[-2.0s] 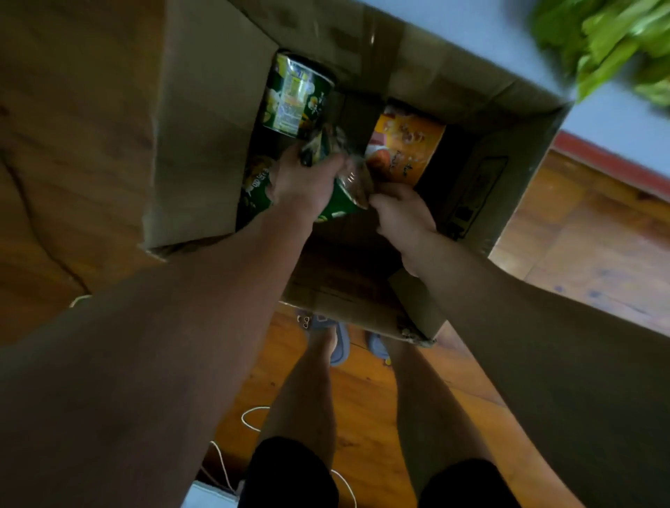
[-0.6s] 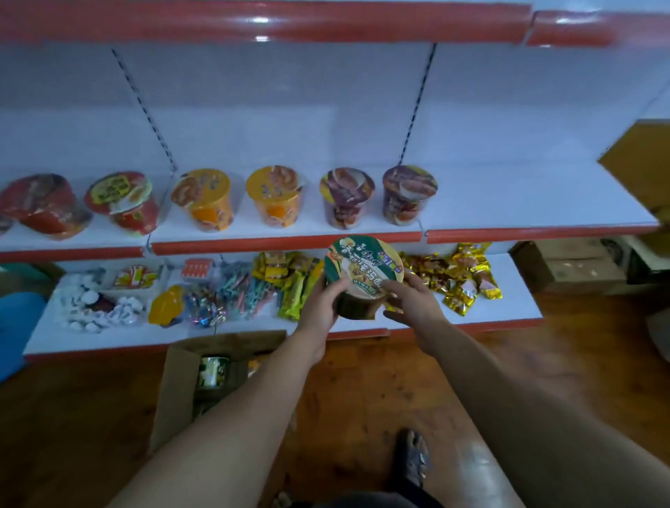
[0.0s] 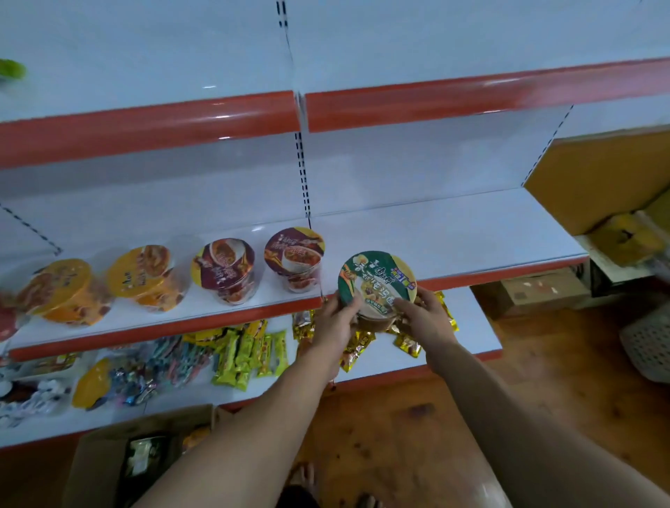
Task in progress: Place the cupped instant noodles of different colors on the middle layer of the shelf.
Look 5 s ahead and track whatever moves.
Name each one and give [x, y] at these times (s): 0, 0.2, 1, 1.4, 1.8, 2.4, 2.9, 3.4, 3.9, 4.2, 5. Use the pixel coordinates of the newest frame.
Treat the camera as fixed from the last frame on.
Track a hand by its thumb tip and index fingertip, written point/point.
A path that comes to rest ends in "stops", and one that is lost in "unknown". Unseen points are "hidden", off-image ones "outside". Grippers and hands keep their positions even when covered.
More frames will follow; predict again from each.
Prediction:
green instant noodle cup: [377, 286] [379, 265] [372, 249] stops
green instant noodle cup: outside outside outside outside outside outside outside [127, 504] [151, 486] [139, 474] [102, 450]
left hand: [361, 295]/[358, 288] [364, 269]/[360, 270] [359, 244]/[359, 249] [354, 269]/[349, 272] [282, 370]/[285, 375] outside outside outside/[121, 502] [132, 497]/[127, 483] [117, 492]/[112, 488] [72, 482]/[73, 469]
right hand: [394, 301]/[402, 291] [394, 275]/[405, 268] [386, 254]/[394, 253] [389, 265]/[398, 266] [321, 327]/[323, 327] [91, 444]/[111, 428] [125, 477]/[140, 468] [155, 497]/[159, 486] [161, 492]/[167, 483] [151, 466]/[166, 454] [117, 451]/[129, 446]

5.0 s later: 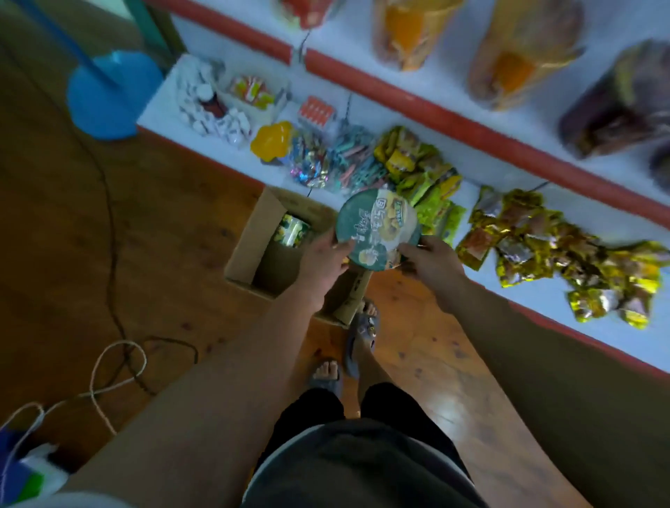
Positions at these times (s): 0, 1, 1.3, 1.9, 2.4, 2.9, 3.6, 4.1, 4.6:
green instant noodle cup: [377, 229] outside outside outside outside outside stops
left hand: [352, 242]/[355, 230] outside outside outside outside outside outside [355, 337]/[343, 341] [280, 272]/[279, 278]
right hand: [397, 242]/[401, 242] outside outside outside outside outside outside [397, 271]/[396, 261] [307, 248]/[312, 248]

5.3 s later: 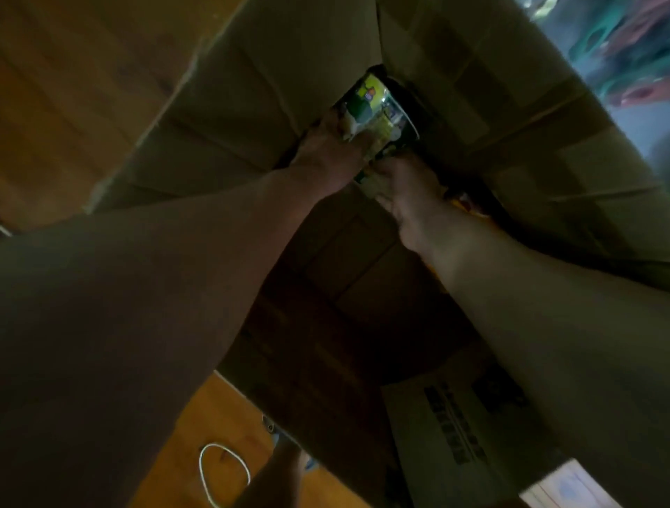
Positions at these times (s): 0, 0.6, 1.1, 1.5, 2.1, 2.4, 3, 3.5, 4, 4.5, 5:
green instant noodle cup: [377, 117] [387, 221] hidden hidden hidden hidden hidden hidden hidden hidden hidden
left hand: [372, 127]/[338, 106] [386, 129]/[319, 168] unknown
right hand: [374, 168]/[376, 170] [416, 239]/[420, 199] unknown

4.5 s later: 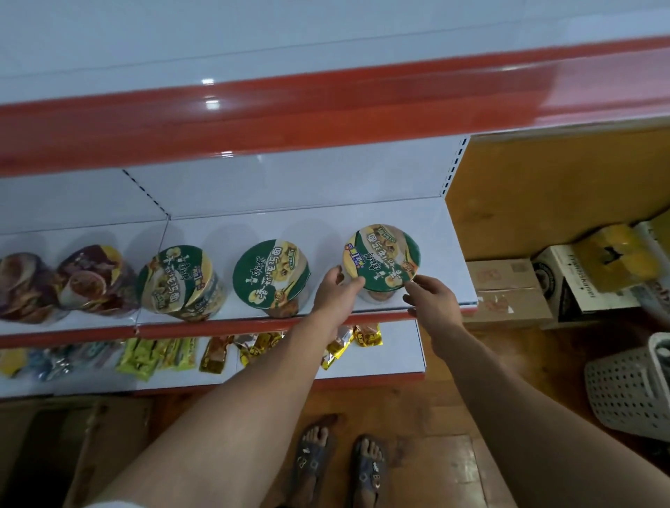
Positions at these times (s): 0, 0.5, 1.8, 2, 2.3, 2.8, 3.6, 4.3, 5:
orange instant noodle cup: [93, 423] [93, 423] [93, 423] [93, 423] [93, 423] [91, 423] outside outside outside
left hand: [363, 276]/[356, 268] [273, 357]/[278, 359] unknown
right hand: [408, 280]/[409, 278] [322, 346]/[318, 354] unknown

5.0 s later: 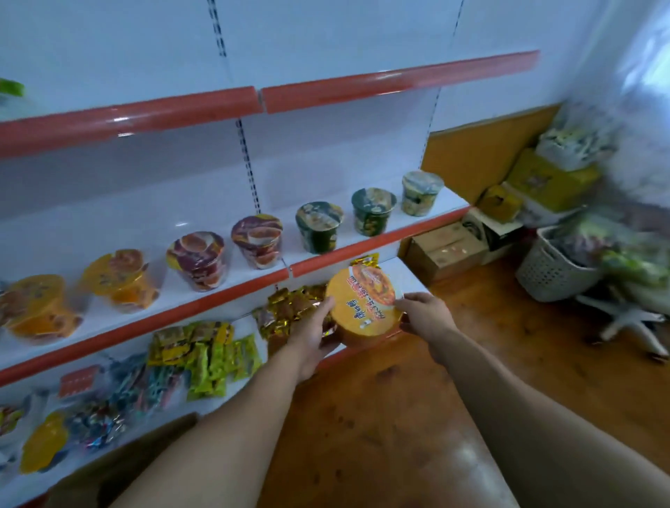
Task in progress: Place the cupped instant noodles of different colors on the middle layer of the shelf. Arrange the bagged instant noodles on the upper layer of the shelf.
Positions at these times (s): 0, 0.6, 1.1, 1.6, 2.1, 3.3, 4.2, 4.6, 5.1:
orange instant noodle cup: [363, 303] [495, 230] [493, 165] [467, 163] [460, 158] [482, 154] hidden hidden hidden
left hand: [336, 298]/[341, 307] [471, 230]/[476, 240] [480, 176]/[476, 185] [450, 177]/[446, 183] [443, 174]/[440, 180] [411, 223]/[415, 236] outside unknown
right hand: [394, 298]/[397, 298] [516, 235]/[516, 238] [509, 172]/[508, 172] [472, 174]/[470, 174] [461, 171]/[459, 173] [421, 201]/[424, 203] outside unknown

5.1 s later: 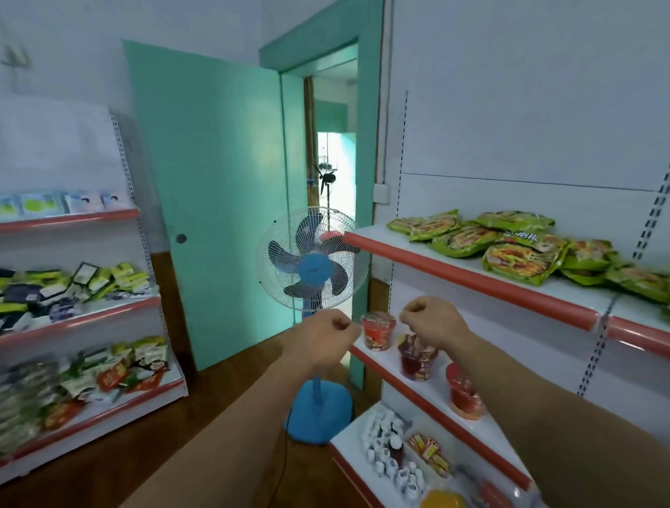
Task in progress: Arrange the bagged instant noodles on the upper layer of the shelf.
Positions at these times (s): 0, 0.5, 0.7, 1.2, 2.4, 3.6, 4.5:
green instant noodle bag: [406, 224] [406, 224] [406, 224] [406, 224] [405, 216] [406, 212] [414, 211]
green instant noodle bag: [435, 225] [435, 225] [435, 225] [435, 225] [437, 224] [413, 220] [419, 216]
left hand: [359, 324]/[355, 337] [383, 244]/[379, 253] [390, 226]/[387, 234] [394, 213]/[395, 216] [398, 217]/[401, 215] [398, 218]/[400, 208] [404, 216]/[398, 204]
right hand: [401, 312]/[402, 316] [404, 242]/[405, 242] [408, 225]/[409, 226] [424, 208]/[430, 204] [423, 209]/[441, 198] [400, 207]/[419, 198] [414, 212]/[433, 203]

